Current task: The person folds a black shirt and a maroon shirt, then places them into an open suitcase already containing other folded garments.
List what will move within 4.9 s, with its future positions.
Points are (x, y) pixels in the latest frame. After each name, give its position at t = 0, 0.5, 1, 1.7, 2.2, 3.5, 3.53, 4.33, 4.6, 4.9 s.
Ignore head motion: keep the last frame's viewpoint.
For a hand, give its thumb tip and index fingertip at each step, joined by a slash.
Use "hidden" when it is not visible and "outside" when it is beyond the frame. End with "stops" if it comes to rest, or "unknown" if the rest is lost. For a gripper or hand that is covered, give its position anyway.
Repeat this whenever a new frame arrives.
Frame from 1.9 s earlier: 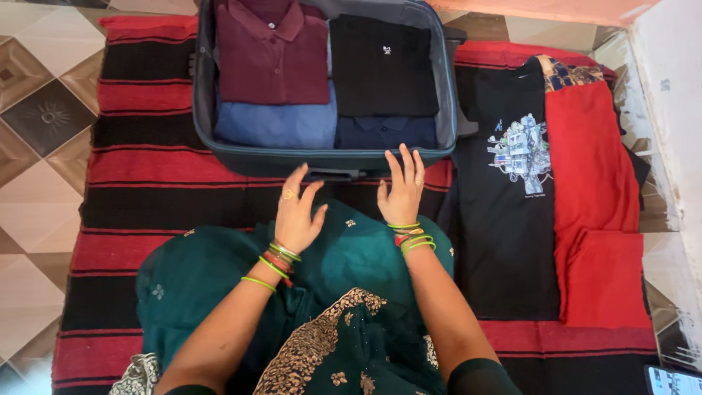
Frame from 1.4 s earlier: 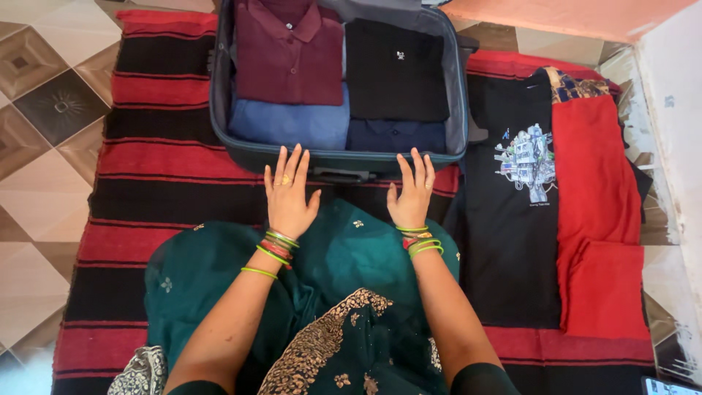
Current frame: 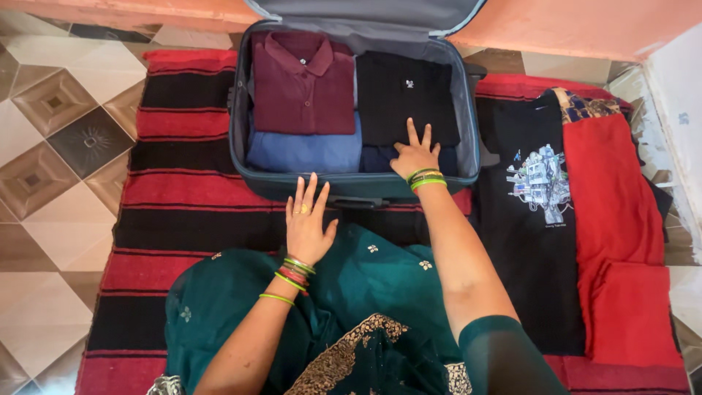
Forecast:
black t-shirt with small white logo: (406, 99) (406, 96) (418, 90) (388, 136) (352, 256) (420, 305) (417, 302) (405, 295) (396, 293) (400, 298)
left hand: (335, 221)/(326, 183) (334, 225)/(329, 184) (335, 225)/(332, 187) (330, 225)/(329, 193) (315, 236)/(337, 229) (367, 281)/(394, 295) (363, 277)/(389, 288) (308, 276)/(325, 240) (298, 269)/(311, 236) (307, 269)/(310, 239)
right hand: (394, 164)/(394, 146) (390, 159)/(393, 141) (394, 136)/(414, 116) (401, 173)/(405, 159) (377, 306)/(380, 317) (440, 289)/(434, 268) (446, 288)/(438, 270) (493, 301)/(516, 275) (447, 284)/(465, 255) (421, 277)/(433, 255)

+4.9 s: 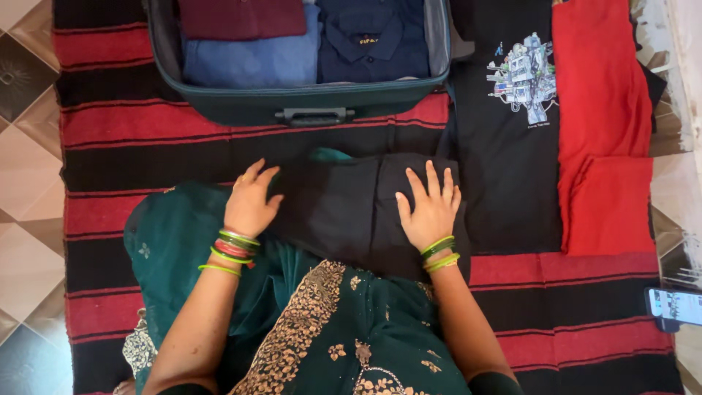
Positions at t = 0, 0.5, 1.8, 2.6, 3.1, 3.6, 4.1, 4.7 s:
black t-shirt with small white logo: (364, 214) (367, 219) (370, 217) (357, 214) (301, 203) (289, 234) (302, 234) (301, 232)
left hand: (278, 198)/(276, 166) (376, 227)/(383, 188) (309, 216)/(333, 190) (277, 188)/(296, 165) (155, 180)/(165, 136) (91, 258)/(95, 216) (200, 242)/(191, 217) (218, 230)/(206, 221)
right hand: (398, 195)/(410, 170) (399, 197)/(408, 174) (401, 198)/(409, 176) (401, 199)/(410, 177) (403, 201)/(412, 179) (402, 204)/(408, 177) (391, 199)/(397, 177) (390, 201)/(396, 180)

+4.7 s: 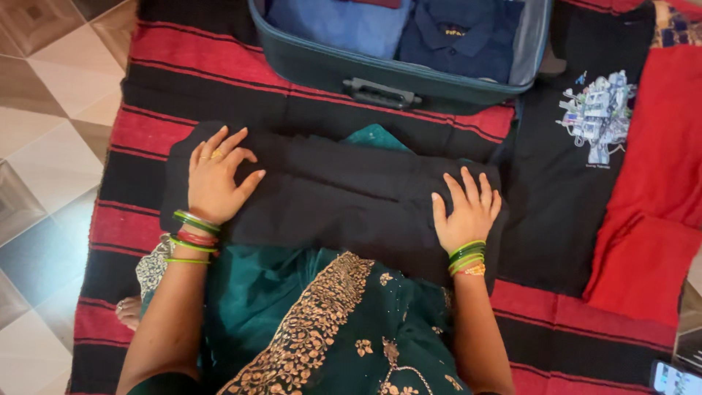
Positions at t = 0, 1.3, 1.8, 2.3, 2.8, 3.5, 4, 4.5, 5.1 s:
left hand: (261, 174)/(252, 161) (228, 178)/(233, 158) (231, 184)/(229, 178) (234, 185)/(229, 179) (255, 214)/(224, 200) (223, 217)/(228, 200) (217, 224)/(215, 220) (202, 198)/(211, 174) (209, 186)/(213, 182)
right hand: (435, 196)/(447, 176) (436, 196)/(448, 178) (435, 198)/(448, 179) (422, 225)/(436, 213) (435, 225)/(445, 214) (446, 221)/(447, 214) (449, 255)/(458, 254) (461, 226)/(473, 199) (459, 211)/(482, 187)

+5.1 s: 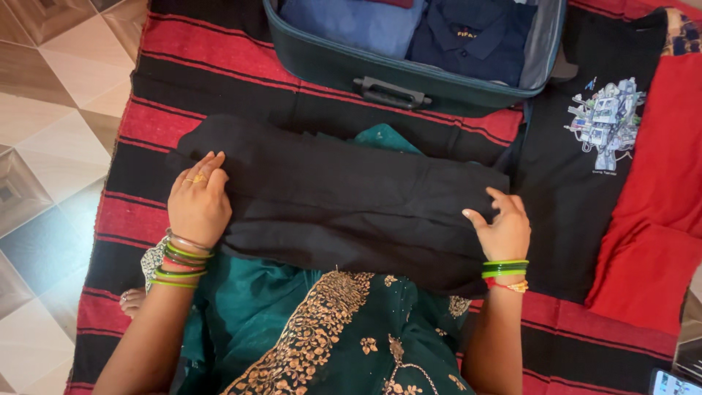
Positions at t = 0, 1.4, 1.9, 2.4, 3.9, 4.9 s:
black t-shirt with small white logo: (346, 206) (353, 208) (362, 169) (366, 167) (368, 177) (376, 178)
left hand: (218, 181)/(222, 177) (204, 174)/(219, 168) (179, 74)/(190, 74) (260, 104)/(237, 61) (239, 282)/(265, 222) (192, 198)/(204, 183)
right hand: (465, 214)/(489, 190) (523, 211)/(524, 198) (544, 93)/(590, 57) (487, 82)/(500, 52) (410, 286)/(405, 255) (492, 234)/(511, 210)

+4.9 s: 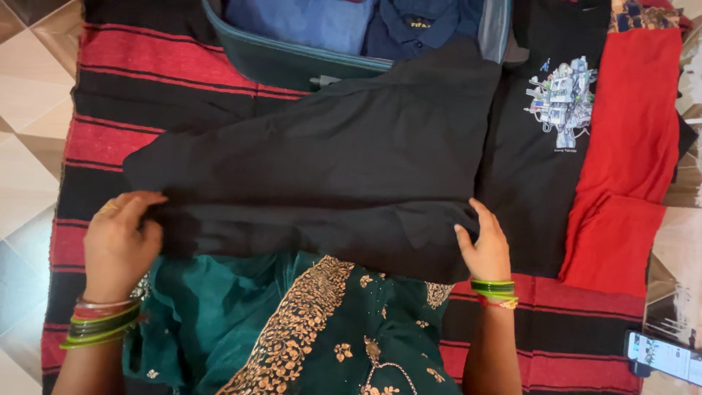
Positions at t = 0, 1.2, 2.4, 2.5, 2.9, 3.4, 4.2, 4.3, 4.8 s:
black t-shirt with small white logo: (340, 181) (342, 172) (376, 174) (420, 169) (580, 263) (486, 339) (641, 154) (628, 149) (566, 147)
left hand: (151, 219)/(162, 202) (371, 241)/(372, 207) (397, 343)/(409, 334) (401, 335)/(417, 310) (377, 299)/(410, 283) (338, 243)/(354, 234) (571, 64)/(639, 10) (550, 68)/(608, 21) (470, 223)/(481, 213)
right hand: (459, 225)/(475, 199) (416, 228)/(412, 216) (443, 206)/(452, 181) (453, 207)/(460, 183) (506, 227)/(515, 205) (578, 262)/(589, 242) outside outside (598, 248)/(631, 257)

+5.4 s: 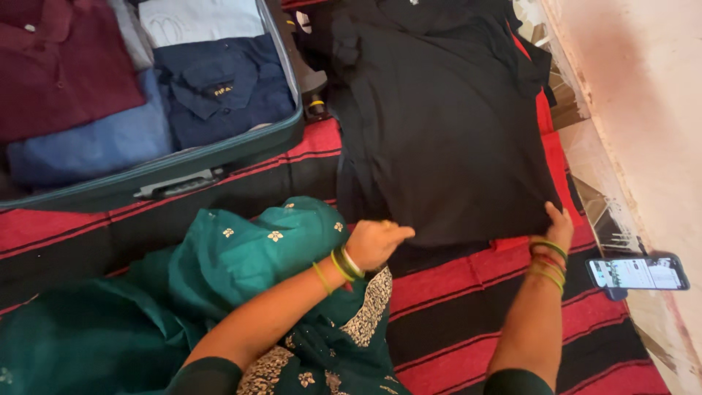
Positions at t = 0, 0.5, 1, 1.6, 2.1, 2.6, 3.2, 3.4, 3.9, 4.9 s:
black t-shirt with small white logo: (441, 118) (506, 37) (490, 78) (462, 119) (451, 125) (447, 122) (457, 129) (466, 131) (470, 130) (472, 129)
left hand: (401, 239)/(410, 234) outside (416, 177)/(420, 172) (402, 254)/(401, 251) (394, 297)/(393, 278) (317, 324)/(324, 311) (323, 314)/(330, 312) stops
right hand: (552, 205)/(552, 200) (658, 104)/(662, 89) (677, 108)/(682, 87) (599, 208)/(599, 189) (403, 223)/(417, 196) (394, 232)/(403, 212) (347, 91)/(342, 78) (344, 77)/(344, 54) (346, 82)/(349, 62) (363, 85)/(354, 73)

